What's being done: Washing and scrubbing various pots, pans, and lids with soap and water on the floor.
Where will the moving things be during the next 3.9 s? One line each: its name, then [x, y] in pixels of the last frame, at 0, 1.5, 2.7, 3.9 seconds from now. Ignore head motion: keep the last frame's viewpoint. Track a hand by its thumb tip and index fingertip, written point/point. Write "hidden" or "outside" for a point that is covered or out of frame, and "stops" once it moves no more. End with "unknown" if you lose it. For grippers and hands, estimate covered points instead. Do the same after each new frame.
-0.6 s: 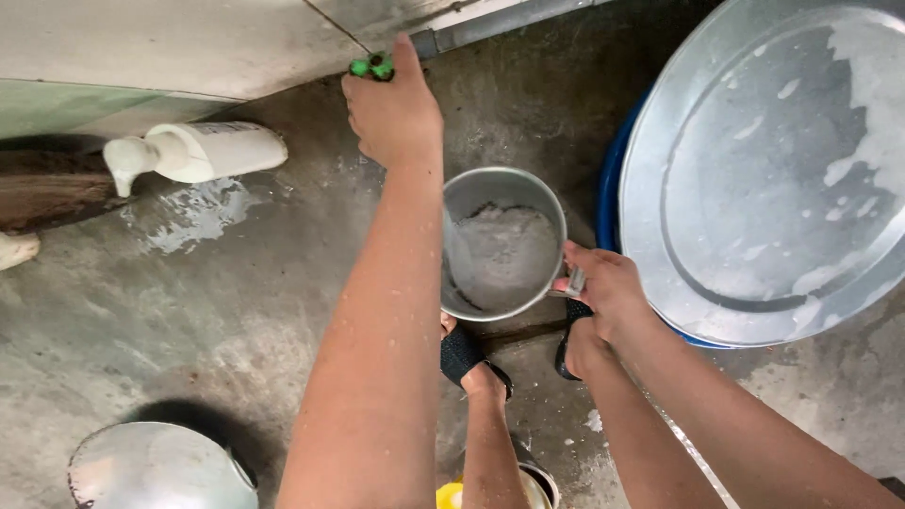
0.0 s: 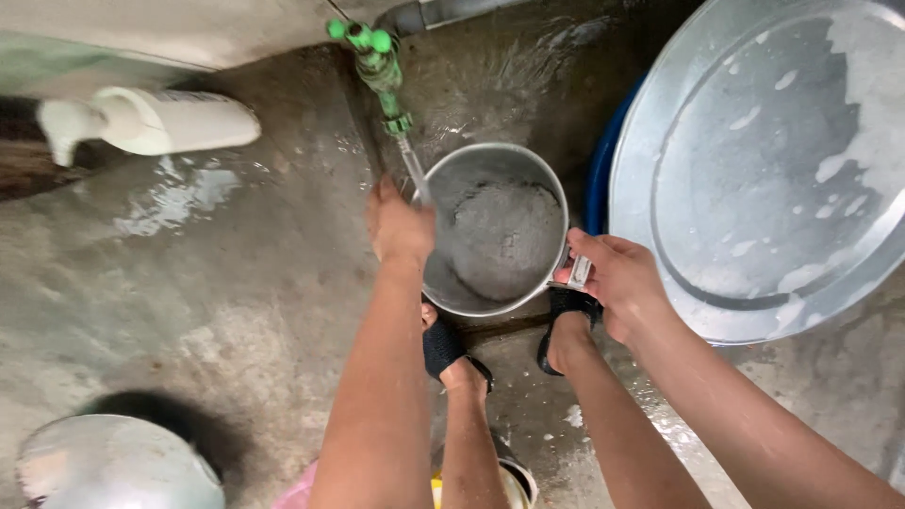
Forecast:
metal pot with blackened bottom: [489, 229] [473, 248] [445, 223] [424, 412]
left hand: [411, 189]/[377, 164] [413, 222]/[373, 206] [405, 306]/[407, 301] [387, 477]/[373, 444]
right hand: [575, 232]/[574, 250] [581, 217]/[565, 211] [531, 157]/[533, 137] [399, 313]/[413, 306]

